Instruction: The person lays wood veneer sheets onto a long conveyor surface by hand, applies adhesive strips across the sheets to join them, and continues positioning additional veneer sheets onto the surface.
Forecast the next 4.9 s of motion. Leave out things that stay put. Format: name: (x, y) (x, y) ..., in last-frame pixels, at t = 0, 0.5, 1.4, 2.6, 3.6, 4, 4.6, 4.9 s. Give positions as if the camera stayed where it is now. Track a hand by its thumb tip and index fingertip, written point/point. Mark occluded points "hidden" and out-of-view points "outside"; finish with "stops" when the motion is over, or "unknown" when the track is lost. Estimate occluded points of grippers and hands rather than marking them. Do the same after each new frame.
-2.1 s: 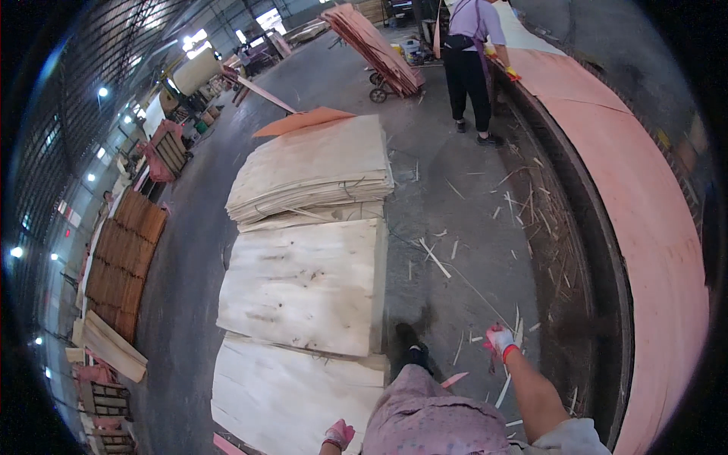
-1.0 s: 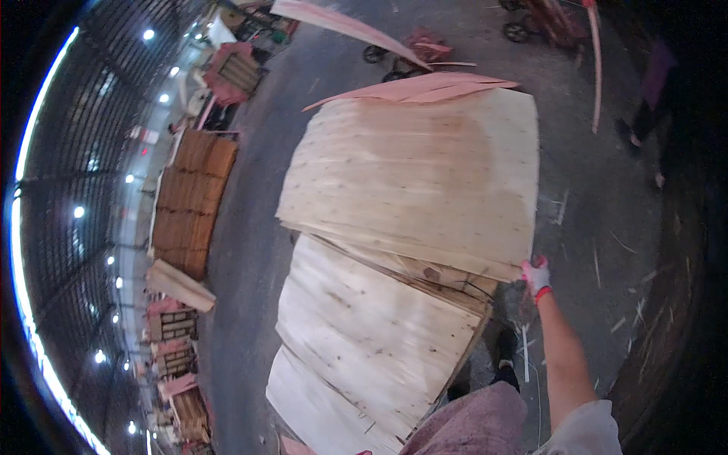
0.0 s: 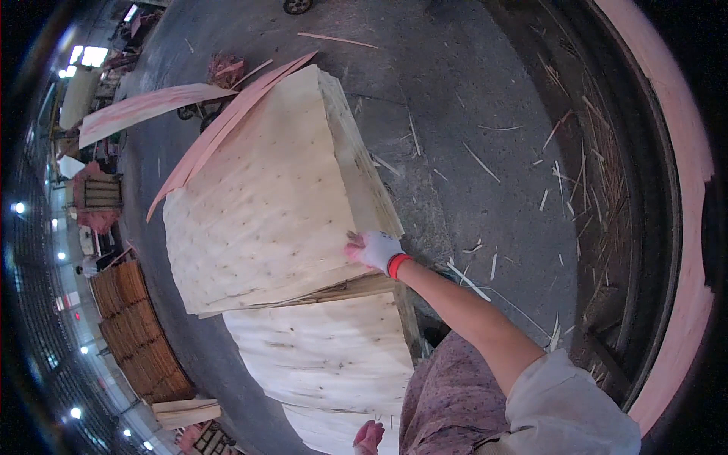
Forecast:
pale veneer sheet with small speckles: (262, 205) (266, 207) (290, 271) (583, 451) hidden hidden hidden hidden
slim metal veneer knife: (357, 240) (378, 238) (453, 396) hidden outside outside outside outside
left hand: (369, 428)/(372, 422) (376, 439)/(375, 434) (287, 396)/(305, 385) (649, 417)/(660, 398) unknown
right hand: (348, 253)/(358, 253) (360, 254)/(365, 249) (431, 390)/(432, 378) outside/(566, 449) outside outside outside outside

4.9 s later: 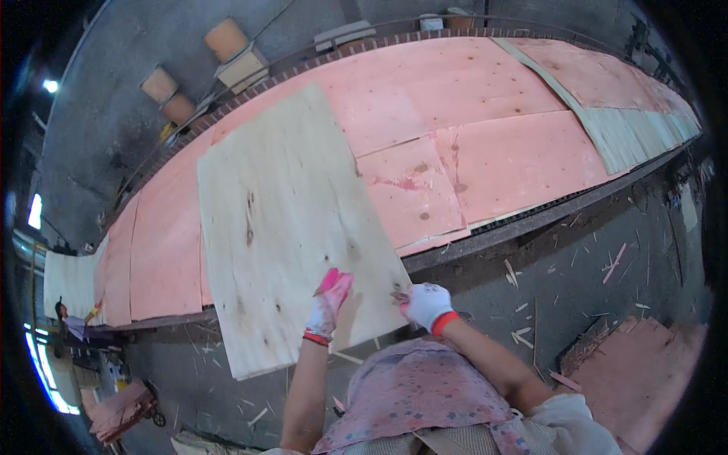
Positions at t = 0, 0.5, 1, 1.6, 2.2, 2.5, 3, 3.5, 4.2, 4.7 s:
pale veneer sheet with dark split knot: (293, 233) (317, 207) (546, 127) (566, 102) (544, 119) (531, 108) (527, 118) (532, 121) (510, 115) (510, 115)
pale veneer sheet with brown knots: hidden hidden (324, 167) (324, 167) (324, 167) (324, 167) (324, 167) (324, 167) (324, 167) (298, 218)
slim metal veneer knife: (403, 299) (518, 273) (624, 234) (600, 207) (586, 217) (569, 193) (550, 208) (557, 210) (585, 211) (499, 236)
left hand: (341, 282)/(334, 271) (427, 229)/(416, 227) (578, 133)/(564, 99) (467, 121)/(478, 134) (486, 205)/(483, 203) (490, 180)/(484, 178) (472, 226)/(474, 233) (470, 284)/(472, 288) (453, 320)/(447, 324) (402, 309)/(388, 314)
right hand: (400, 304)/(411, 305) (451, 300)/(454, 281) (614, 228)/(626, 204) (612, 193)/(602, 182) (585, 204)/(582, 207) (566, 183)/(562, 185) (548, 196)/(541, 204) (553, 202)/(547, 210) (565, 192)/(568, 207) (482, 231)/(480, 236)

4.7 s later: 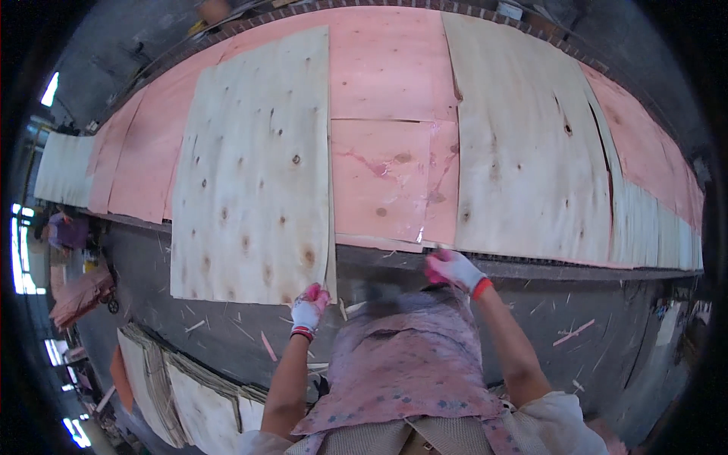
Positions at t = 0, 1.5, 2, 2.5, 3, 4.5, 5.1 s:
pale veneer sheet with brown knots: (253, 171) (361, 114) stops
pale veneer sheet with brown knots: hidden (215, 251) (215, 251) (215, 251) (215, 251) (183, 203) (118, 148)
slim metal veneer knife: (446, 273) (467, 241) (460, 235) (438, 221) (477, 230) (328, 314) (166, 204)
left hand: (323, 291)/(312, 289) (281, 213)/(281, 228) (285, 216)/(286, 225) (287, 289)/(290, 298) (306, 323)/(310, 325) (139, 279)/(155, 266) (68, 237)/(75, 229)
right hand: (429, 259)/(427, 262) (463, 209)/(471, 208) (450, 210)/(457, 206) (440, 223)/(445, 230) (445, 225)/(452, 224) (318, 297)/(322, 288) (151, 204)/(169, 188)

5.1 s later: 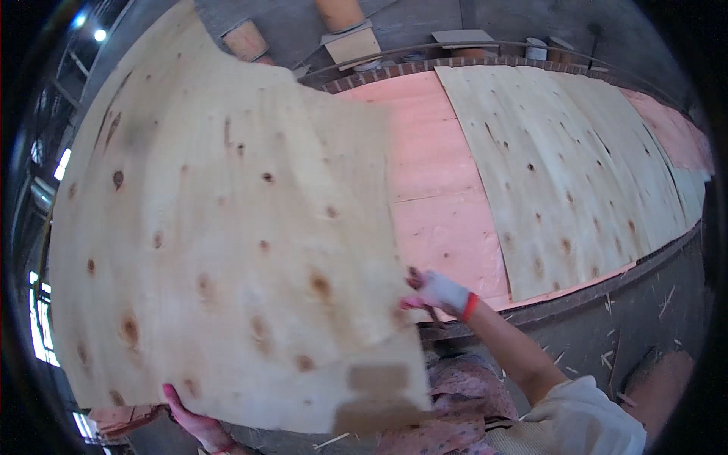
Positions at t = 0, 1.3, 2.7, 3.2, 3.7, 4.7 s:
pale veneer sheet with brown knots: (216, 222) (392, 202) (400, 205) (385, 192) stops
pale veneer sheet with small speckles: (341, 392) (247, 261) (247, 261) (247, 261) (261, 254) (246, 242)
slim metal veneer knife: (427, 301) (525, 304) (499, 288) (480, 291) (425, 323) (305, 374)
left hand: (163, 389)/(172, 368) (339, 300)/(350, 296) (337, 342)/(349, 348) (294, 372)/(301, 375) (253, 336)/(257, 339) (201, 296)/(212, 295)
right hand: (400, 306)/(407, 277) (527, 282)/(527, 280) (497, 293)/(504, 291) (457, 286)/(464, 284) (390, 355)/(394, 357) (297, 357)/(312, 355)

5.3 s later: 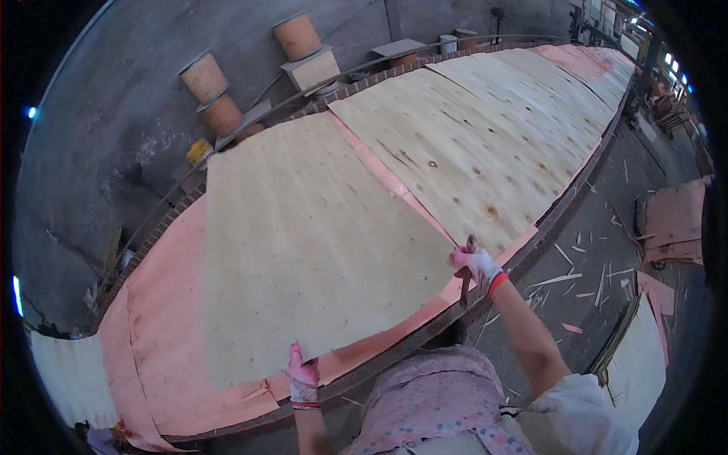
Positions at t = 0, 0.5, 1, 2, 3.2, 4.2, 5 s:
pale veneer sheet with small speckles: (313, 245) (339, 239) (339, 243) (342, 214) (342, 214) hidden hidden
slim metal veneer knife: (466, 276) (479, 269) (464, 269) (530, 324) (611, 287) hidden (665, 235)
left hand: (294, 349)/(300, 342) (331, 343)/(336, 347) (339, 357)/(348, 367) (389, 317)/(382, 318) (552, 210)/(549, 215) (597, 179)/(595, 185) (636, 166)/(633, 169)
right hand: (453, 255)/(454, 253) (469, 246)/(470, 248) (462, 273)/(463, 279) (523, 326)/(522, 336) (612, 279)/(609, 281) (633, 265)/(630, 267) (665, 228)/(662, 231)

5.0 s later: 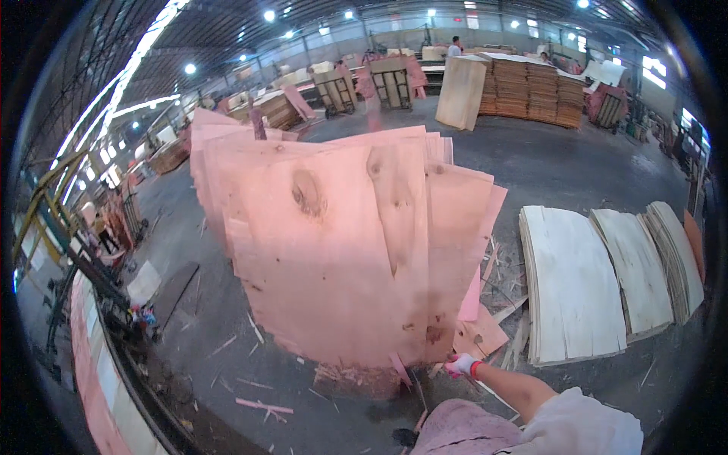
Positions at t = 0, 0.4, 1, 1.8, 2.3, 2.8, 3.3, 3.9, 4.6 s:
pink veneer sheet with large knot: (336, 245) (336, 245) (326, 236) (317, 244) (287, 286) (270, 359) (215, 375) hidden hidden
slim metal veneer knife: (452, 364) (427, 238) (411, 235) (393, 271) (367, 354) hidden hidden outside hidden
left hand: outside (332, 452)/(335, 453) outside (320, 386)/(318, 379) (318, 337)/(306, 330) (311, 403)/(298, 396) (226, 439)/(219, 433) unknown
right hand: (437, 369)/(438, 370) (414, 241)/(432, 233) (401, 236)/(423, 227) (392, 273)/(396, 267) (361, 360)/(359, 342) (382, 382)/(373, 395) (351, 409)/(347, 422) outside unknown

